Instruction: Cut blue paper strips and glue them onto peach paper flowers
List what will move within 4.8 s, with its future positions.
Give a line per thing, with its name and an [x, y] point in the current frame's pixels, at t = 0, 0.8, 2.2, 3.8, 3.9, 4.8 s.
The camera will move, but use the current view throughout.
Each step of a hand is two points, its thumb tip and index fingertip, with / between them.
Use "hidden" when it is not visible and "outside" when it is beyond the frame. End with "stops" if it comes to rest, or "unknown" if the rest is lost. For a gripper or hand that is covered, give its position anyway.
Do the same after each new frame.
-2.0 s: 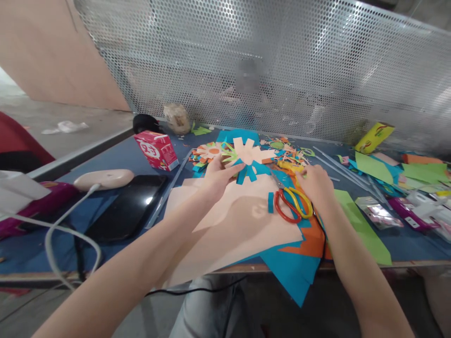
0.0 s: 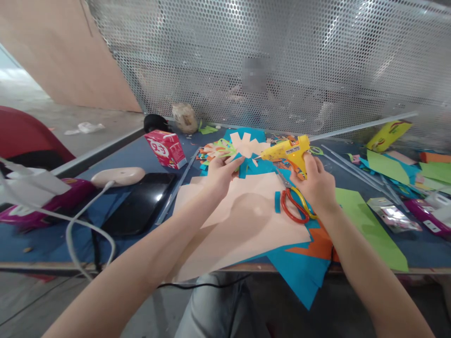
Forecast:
peach paper flower with blue and green loops: [246, 150] [246, 149] [262, 161] [266, 173] [265, 175] [262, 167]
yellow hot glue gun: [291, 151] [293, 149] hidden hidden hidden [296, 166]
left hand: [248, 157]/[243, 154] [249, 157]/[244, 154] [254, 162]/[244, 155] [266, 180]/[258, 162] unknown
right hand: [295, 169]/[301, 155] [297, 167]/[302, 152] [278, 184]/[275, 175] [279, 176]/[284, 175] [283, 175]/[288, 168] [288, 179]/[298, 159]

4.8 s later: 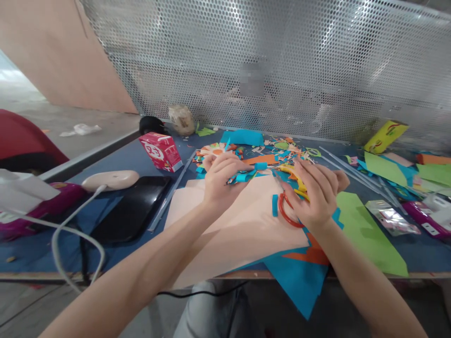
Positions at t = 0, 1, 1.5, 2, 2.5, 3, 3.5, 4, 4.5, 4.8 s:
peach paper flower with blue and green loops: [258, 171] [267, 178] [268, 180] [262, 182] [262, 182] [265, 184] [265, 182] [265, 183] [266, 182] [258, 173]
left hand: [252, 173]/[252, 173] [256, 185]/[260, 181] [259, 181]/[257, 180] [266, 183]/[258, 169] [265, 181]/[258, 171] [250, 188]/[262, 190] [250, 191]/[258, 187] [249, 191]/[259, 188] [254, 190]/[262, 190] [256, 173]/[252, 169]
right hand: [285, 183]/[294, 163] [279, 193]/[285, 185] [281, 188]/[284, 178] [282, 175]/[288, 164] [283, 174]/[286, 163] [283, 192]/[287, 185] [283, 194]/[285, 188] [283, 191]/[286, 192] [283, 190]/[285, 187] [282, 181]/[296, 163]

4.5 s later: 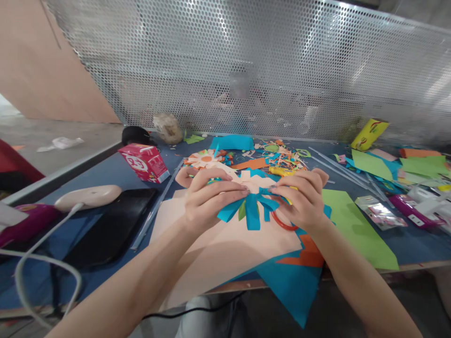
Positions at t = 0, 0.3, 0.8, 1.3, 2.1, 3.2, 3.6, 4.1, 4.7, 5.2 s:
peach paper flower with blue and green loops: [253, 188] [245, 178] [248, 184] [250, 187] [252, 187] [254, 187] [254, 187] [254, 188] [254, 188] [239, 174]
left hand: [241, 196]/[248, 196] [243, 179]/[239, 175] [251, 183]/[247, 180] [252, 185]/[247, 181] [236, 195]/[248, 193] [239, 196]/[249, 195] [238, 196]/[249, 195] [239, 195]/[251, 195] [238, 195]/[250, 196] [240, 172]/[236, 168]
right hand: [271, 194]/[272, 191] [271, 185]/[282, 166] [266, 184]/[272, 168] [269, 181]/[274, 169] [271, 193]/[273, 189] [272, 194]/[270, 193] [271, 194]/[269, 194] [272, 193]/[269, 194] [272, 194]/[268, 192] [273, 180]/[278, 168]

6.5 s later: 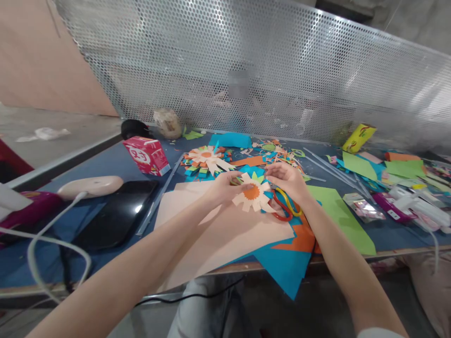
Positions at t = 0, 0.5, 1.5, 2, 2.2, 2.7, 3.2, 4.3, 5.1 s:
peach paper flower with blue and green loops: [252, 192] [246, 179] [254, 181] [255, 182] [255, 188] [263, 177] [263, 171] [252, 163] [262, 168]
left hand: [258, 189]/[243, 186] [248, 177]/[236, 176] unknown
right hand: [266, 179]/[268, 170] [271, 174]/[278, 175] [264, 178]/[268, 168] [264, 179]/[267, 167] [263, 183]/[264, 174] [270, 174]/[275, 168] [272, 172]/[279, 167] [280, 174]/[283, 166] [267, 177]/[268, 176]

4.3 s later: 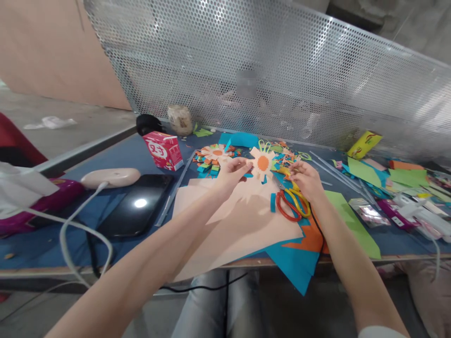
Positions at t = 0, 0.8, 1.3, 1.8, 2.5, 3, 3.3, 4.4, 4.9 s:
peach paper flower with blue and green loops: [263, 163] [272, 169] [250, 202] [243, 207] stops
scissors with red and yellow handles: [288, 200] [288, 200] [288, 200] [296, 203] [297, 187] [304, 175] [304, 174] [285, 190] [281, 188]
long piece of blue paper: [239, 139] [239, 139] [239, 139] [239, 139] [235, 134] [255, 155] [257, 157] [212, 117] [220, 121]
left hand: [254, 163]/[250, 165] [261, 172]/[256, 173] [223, 150]/[222, 148] [231, 139]/[227, 140] [230, 140]/[216, 141] [249, 151]/[233, 153] [250, 152]/[240, 154] [225, 134]/[214, 130] [233, 140]/[219, 129]
right hand: [291, 176]/[293, 168] [278, 178]/[278, 177] [265, 206]/[260, 195] [283, 193]/[290, 191] [289, 186]/[294, 175] [277, 178]/[290, 171] [278, 178]/[292, 172] [271, 189]/[280, 183] [271, 191]/[280, 185]

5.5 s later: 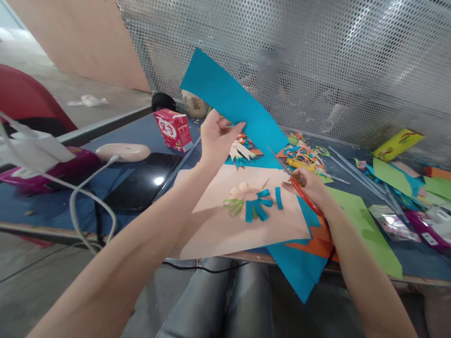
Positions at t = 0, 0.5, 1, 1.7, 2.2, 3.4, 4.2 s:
long piece of blue paper: [234, 103] [234, 103] [237, 103] [237, 106] [238, 109] [245, 115] [250, 119]
left hand: [247, 124]/[237, 111] [249, 125]/[239, 111] [249, 126]/[239, 112] [250, 126]/[238, 118] [250, 127]/[239, 119] [252, 133]/[244, 126] [257, 137]/[246, 131]

